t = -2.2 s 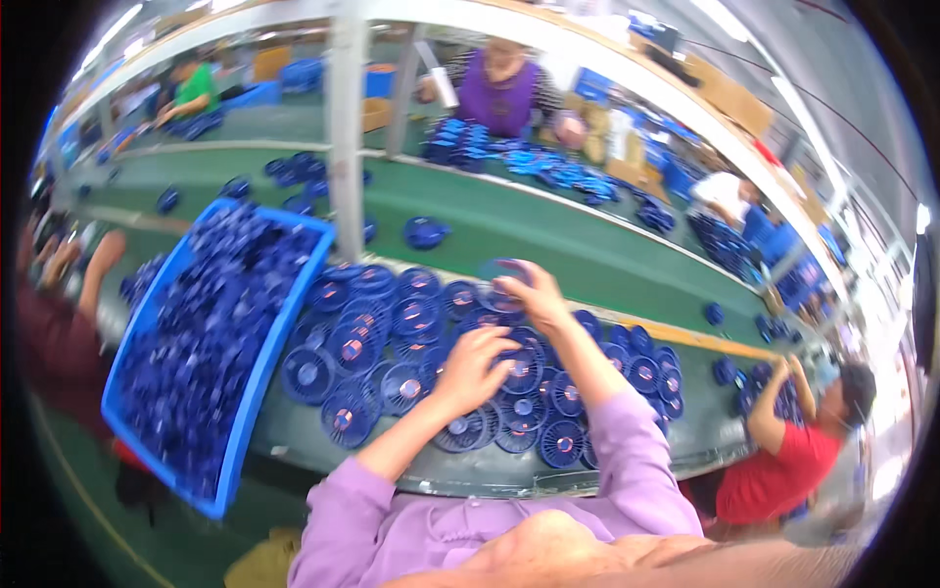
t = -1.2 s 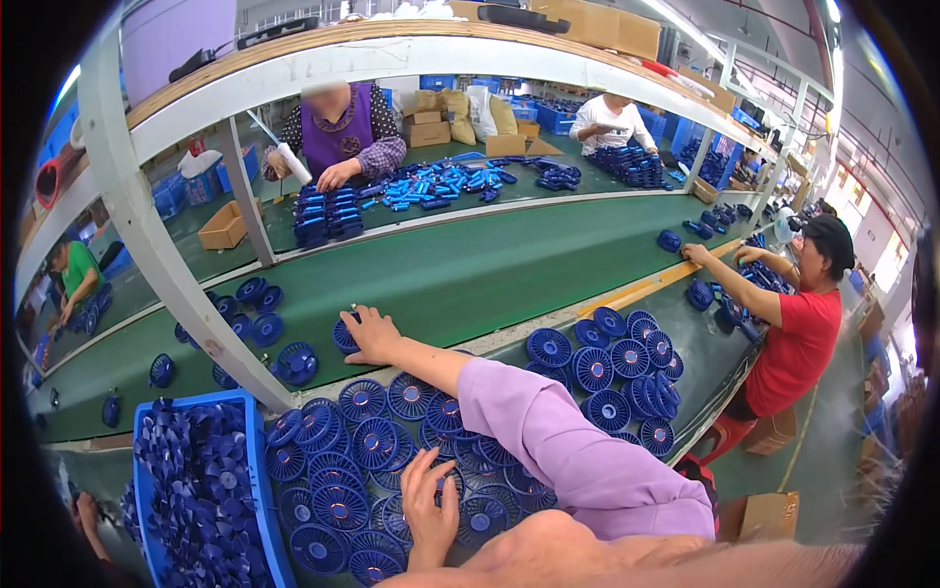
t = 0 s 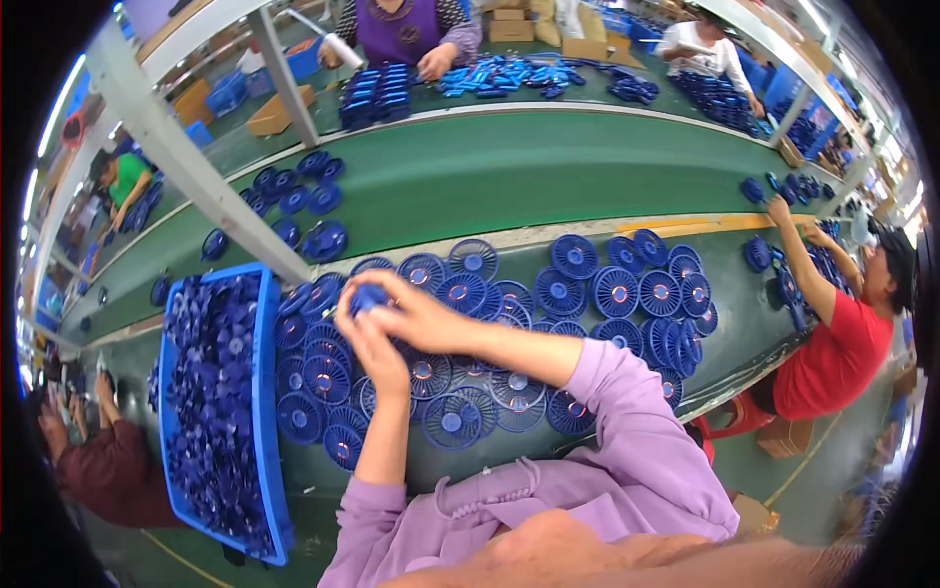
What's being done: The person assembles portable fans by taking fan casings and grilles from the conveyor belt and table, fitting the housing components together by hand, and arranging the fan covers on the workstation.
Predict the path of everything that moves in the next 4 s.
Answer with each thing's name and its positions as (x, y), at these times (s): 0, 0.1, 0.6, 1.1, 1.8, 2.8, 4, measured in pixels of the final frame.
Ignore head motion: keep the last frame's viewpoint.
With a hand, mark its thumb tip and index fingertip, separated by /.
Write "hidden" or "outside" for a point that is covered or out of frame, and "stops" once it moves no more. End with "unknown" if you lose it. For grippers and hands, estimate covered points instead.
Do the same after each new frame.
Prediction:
blue fan head with grille: (369, 303) (394, 261) (602, 169) stops
blue fan casing with blades: (326, 241) (326, 241) (320, 250) (371, 245) (414, 235) (433, 264) (417, 179)
round blue fan grille: hidden hidden (450, 306) (454, 300) (453, 251) (441, 267) (417, 178)
blue fan casing with blades: (285, 234) (285, 234) (285, 234) (285, 234) (285, 234) (285, 234) (388, 236)
left hand: (353, 326)/(343, 298) (390, 290)/(377, 266) (316, 237)/(303, 226) (351, 241)/(349, 235) (399, 251)/(390, 242) (407, 247)/(429, 233) (375, 222)/(366, 214)
right hand: (368, 328)/(350, 287) (400, 263)/(390, 232) (465, 287)/(456, 250) (459, 330)/(437, 290) (454, 278)/(446, 225) (432, 302)/(423, 237) (431, 200)/(420, 185)

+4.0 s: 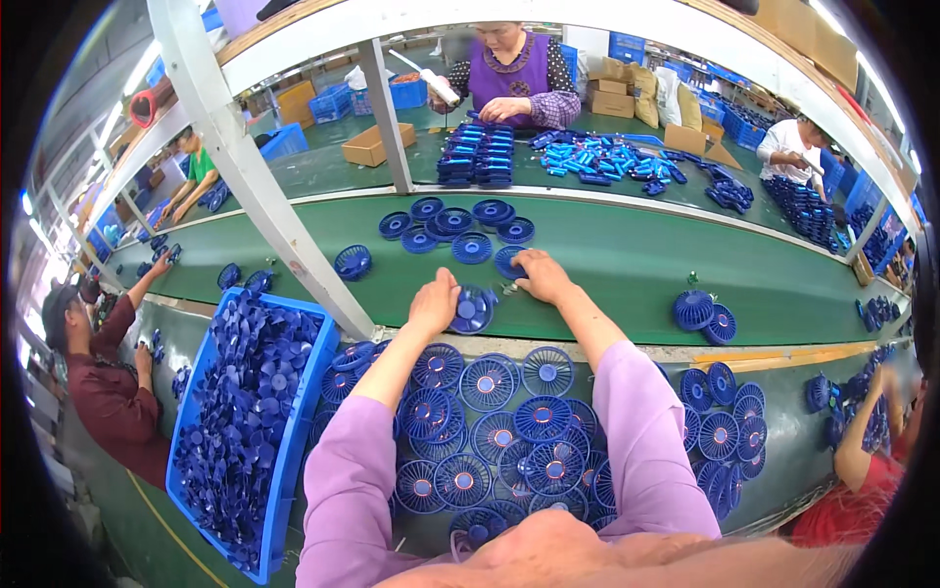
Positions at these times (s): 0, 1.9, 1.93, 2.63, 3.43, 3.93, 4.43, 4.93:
blue fan casing with blades: (513, 262) (622, 280) (632, 281) (628, 257) stops
round blue fan grille: (513, 262) (624, 279) (633, 281) (629, 256) stops
blue fan casing with blades: (468, 309) (389, 261) (389, 261) (418, 265) (431, 273) (451, 273) (462, 270) (480, 292)
round blue fan cover: (394, 225) (394, 225) (394, 225) (394, 225) (394, 225) (394, 225) (486, 230) (580, 289)
round blue fan cover: (472, 247) (472, 247) (472, 247) (472, 247) (472, 247) (543, 283) (550, 331) (550, 331)
round blue fan cover: (493, 212) (493, 212) (493, 212) (545, 225) (596, 475) (596, 475) hidden hidden
round blue fan cover: (515, 229) (515, 229) (515, 229) (550, 241) hidden hidden hidden hidden
round blue fan cover: (452, 220) (452, 220) (452, 220) (452, 220) (452, 220) (509, 246) (559, 318) (559, 318)
round blue fan cover: (420, 240) (420, 240) (420, 240) (420, 240) (420, 240) (499, 273) (517, 359) (517, 359)
round blue fan cover: (427, 209) (427, 209) (427, 209) (427, 209) (427, 209) (478, 239) (517, 266) (568, 304)
left hand: (459, 291)/(452, 280) (445, 294)/(430, 267) (436, 289)/(420, 261) (402, 271)/(397, 252) (411, 274)/(406, 267) (435, 271)/(429, 262) (446, 262)/(443, 251) (474, 275)/(475, 264)
right hand: (520, 281)/(513, 262) (631, 265)/(651, 245) (640, 264)/(660, 244) (554, 234)/(571, 215) (542, 260)/(540, 236) (516, 270)/(524, 257) (480, 248)/(485, 217) (599, 310)/(597, 283)

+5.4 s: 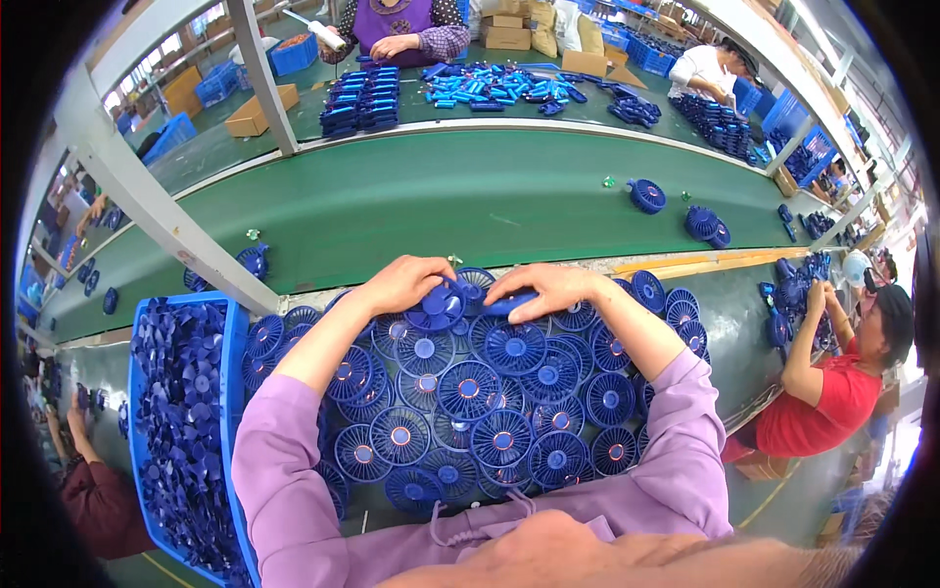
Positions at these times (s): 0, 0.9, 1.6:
blue fan casing with blades: (438, 304) (371, 307) (313, 309)
round blue fan cover: (510, 304) (463, 285) (451, 281)
round blue fan cover: (507, 309) (457, 301) (436, 303)
left hand: (441, 283)/(452, 278) (325, 297)/(350, 272) (273, 300)/(295, 271)
right hand: (513, 324)/(488, 302) (457, 299)/(458, 260) (455, 284)/(446, 265)

